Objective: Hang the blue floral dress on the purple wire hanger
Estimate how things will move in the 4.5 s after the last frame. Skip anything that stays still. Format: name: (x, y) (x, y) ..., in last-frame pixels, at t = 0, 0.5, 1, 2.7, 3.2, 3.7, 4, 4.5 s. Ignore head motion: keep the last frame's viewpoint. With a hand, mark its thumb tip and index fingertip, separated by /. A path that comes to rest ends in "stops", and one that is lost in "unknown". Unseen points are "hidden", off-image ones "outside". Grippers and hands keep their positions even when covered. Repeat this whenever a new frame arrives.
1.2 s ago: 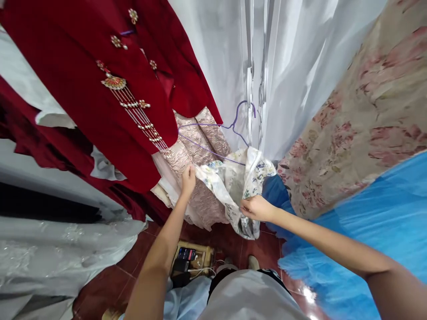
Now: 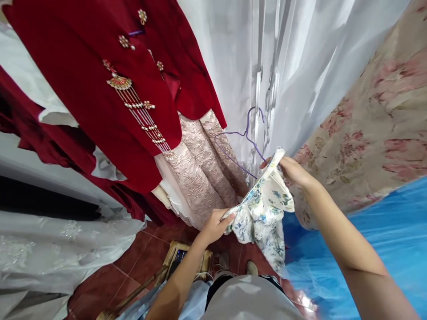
blue floral dress: (264, 209) (255, 194) (249, 192) (244, 206) (252, 183) (242, 183) (234, 186) (243, 188)
purple wire hanger: (246, 147) (246, 147) (246, 147) hidden (255, 147) stops
left hand: (234, 215)/(232, 224) (203, 166)/(208, 167) (223, 149)/(227, 142) unknown
right hand: (271, 157)/(268, 167) (271, 161)/(277, 170) (279, 173)/(277, 172) (279, 258)/(265, 247) (249, 200)/(254, 196) (239, 194)/(242, 195) (237, 196)/(239, 196) (238, 220)/(241, 223)

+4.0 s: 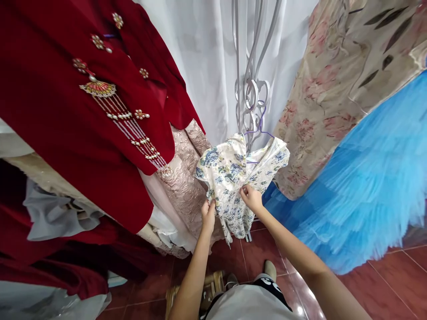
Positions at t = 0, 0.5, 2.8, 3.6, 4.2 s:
blue floral dress: (237, 182) (249, 179) (266, 180) (255, 189) (271, 235)
left hand: (214, 199)/(212, 196) (255, 208)/(255, 206) (269, 135)/(267, 142) (211, 171)/(212, 172) (258, 226)/(255, 225)
right hand: (242, 191)/(243, 191) (256, 208)/(260, 210) unknown

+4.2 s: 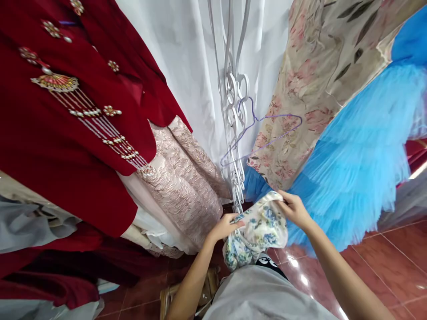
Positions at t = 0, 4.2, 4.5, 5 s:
blue floral dress: (257, 229) (229, 183) (230, 185) (236, 174)
left hand: (245, 222)/(243, 221) (236, 205)/(247, 199) (239, 219)/(233, 210) (246, 212)/(246, 211)
right hand: (273, 200)/(276, 207) (242, 198)/(242, 199) (236, 204)/(240, 209) (243, 210)/(247, 211)

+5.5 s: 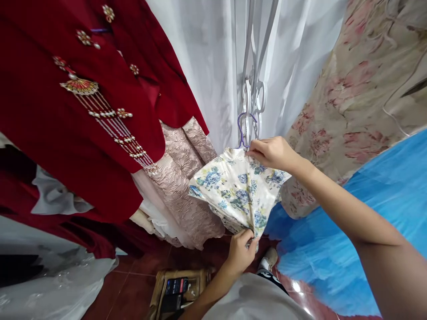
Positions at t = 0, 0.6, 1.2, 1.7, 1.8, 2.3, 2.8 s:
blue floral dress: (240, 191) (250, 204) (239, 181) (240, 199) (241, 207) (266, 235) (269, 235)
left hand: (255, 238)/(253, 247) (248, 157)/(250, 161) (204, 143)/(205, 146) (197, 189)/(199, 192) (216, 201)/(218, 205) (242, 220)/(241, 224) (234, 232)/(234, 233)
right hand: (248, 152)/(256, 154) (254, 165)/(256, 168) (242, 188)/(244, 192) (237, 212)/(239, 209) (232, 222)/(234, 212) (285, 197)/(281, 199) (307, 203)/(297, 206)

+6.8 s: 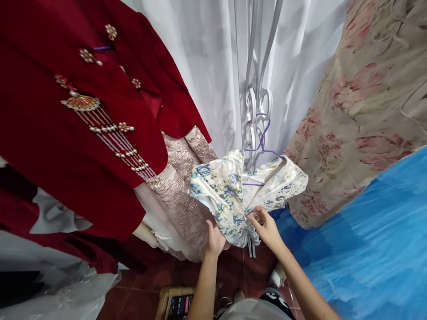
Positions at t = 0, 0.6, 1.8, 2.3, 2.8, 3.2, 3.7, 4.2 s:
blue floral dress: (242, 194) (243, 195) (260, 205) (257, 186) (252, 209) (254, 263) (303, 238) (298, 250)
left hand: (221, 217)/(231, 212) (218, 219)/(213, 213) (247, 186)/(251, 175) (225, 143)/(227, 145) (205, 197)/(209, 199) (262, 235)/(260, 226) (274, 296)/(278, 274) (256, 249)/(262, 248)
right hand: (248, 216)/(251, 213) (246, 217)/(249, 227) (263, 171)/(261, 176) (253, 188)/(261, 198) (251, 230)/(255, 236) (264, 233)/(262, 237) (331, 194)/(330, 195) (325, 218)/(327, 217)

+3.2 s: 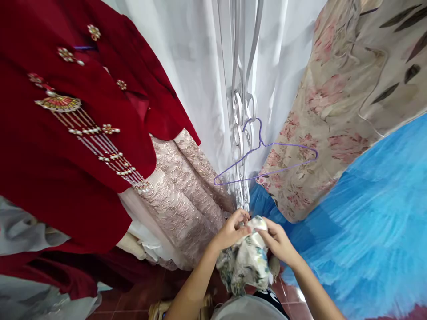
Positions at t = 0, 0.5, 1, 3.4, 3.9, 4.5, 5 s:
blue floral dress: (247, 258) (289, 228) (286, 240) (278, 222) (228, 214) (242, 191) (235, 197)
purple wire hanger: (264, 158) (264, 158) (264, 158) (279, 175) (261, 163) (244, 152) (244, 152)
left hand: (254, 230)/(251, 222) (267, 287)/(270, 266) (249, 246)/(254, 244) unknown
right hand: (255, 228)/(253, 232) (310, 186)/(310, 187) (307, 208)/(308, 207) (255, 194)/(247, 191) (258, 236)/(252, 231) (245, 211)/(247, 210) (239, 225)/(244, 237)

